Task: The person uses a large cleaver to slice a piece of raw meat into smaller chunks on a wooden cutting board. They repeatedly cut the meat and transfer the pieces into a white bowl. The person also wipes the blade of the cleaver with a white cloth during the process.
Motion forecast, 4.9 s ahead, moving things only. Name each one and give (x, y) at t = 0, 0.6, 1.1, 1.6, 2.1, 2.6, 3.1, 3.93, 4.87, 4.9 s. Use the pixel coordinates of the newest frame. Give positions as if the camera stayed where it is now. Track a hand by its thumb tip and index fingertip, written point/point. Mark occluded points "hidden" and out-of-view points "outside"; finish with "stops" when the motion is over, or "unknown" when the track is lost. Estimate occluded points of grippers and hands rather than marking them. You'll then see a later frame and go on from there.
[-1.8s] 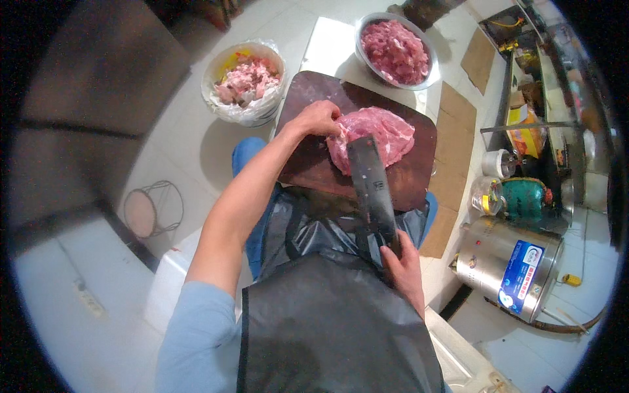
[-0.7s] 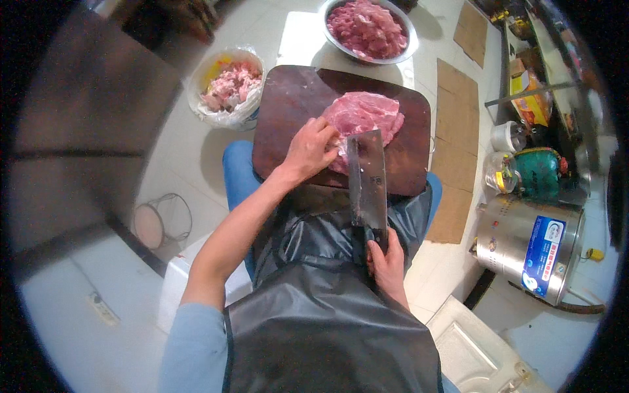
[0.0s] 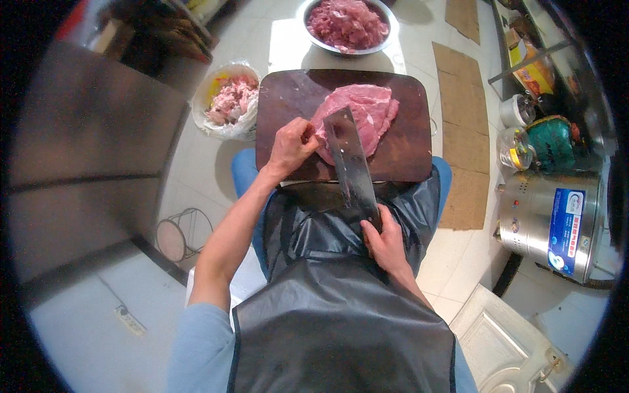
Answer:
large steel cleaver: (351, 162) (331, 128) (333, 129) (360, 159) (348, 161) (339, 161) (331, 186) (309, 146) (404, 134) (406, 132)
large slab of raw meat: (355, 121) (355, 120) (356, 119) (353, 122) (355, 120) (354, 120) (349, 122) (350, 122) (343, 124) (343, 124)
left hand: (315, 136)/(310, 131) (315, 135)/(310, 131) (305, 135)/(301, 133) (308, 142)/(309, 132) (309, 142)/(308, 135) (307, 140)/(304, 133) (278, 134)/(278, 141) (272, 142)/(263, 143) (71, 123)/(73, 112) (76, 116)/(75, 106)
right hand: (364, 223)/(369, 209) (343, 188)/(352, 173) (343, 185)/(349, 180) (367, 218)/(370, 214) (360, 218)/(365, 211) (352, 216)/(358, 209) (358, 228)/(363, 217) (327, 192)/(334, 181) (407, 203)/(410, 200) (409, 201)/(412, 199)

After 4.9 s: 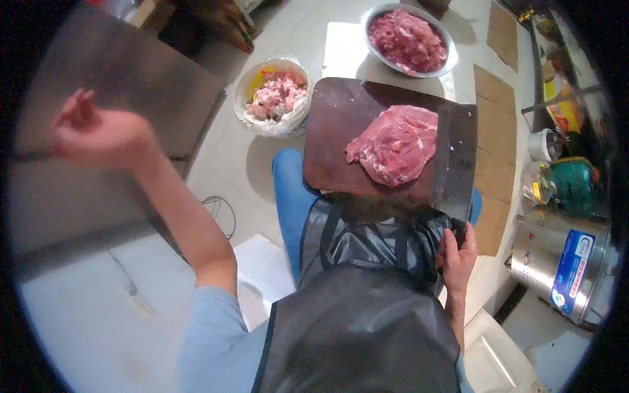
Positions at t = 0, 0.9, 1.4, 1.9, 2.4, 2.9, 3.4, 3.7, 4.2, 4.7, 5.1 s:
large steel cleaver: (455, 164) (471, 189) (479, 193) (477, 206) (472, 199) (467, 197) (468, 201) (463, 197) (460, 189) (403, 176) (386, 157)
large slab of raw meat: (397, 144) (410, 145) (418, 145) (412, 146) (401, 141) (409, 144) (424, 152) (408, 146) (406, 145) (411, 147) (413, 146)
left hand: (114, 89)/(112, 78) (383, 140)/(365, 131) (387, 134)/(382, 122) (374, 126)/(373, 110) (363, 117)/(366, 114) (375, 113)/(377, 103) (374, 146)/(381, 132) (348, 144)/(354, 136) (355, 145)/(355, 140) (352, 147)/(346, 145) (351, 155)/(347, 153)
right hand: (447, 229)/(449, 228) (451, 238)/(452, 236) (453, 240)/(455, 234) (450, 250)/(454, 241) (446, 249)/(451, 239) (441, 253)/(448, 242) (442, 254)/(447, 243) (438, 253)/(445, 241) (440, 247)/(443, 236) (411, 239)/(411, 236) (399, 215)/(401, 214)

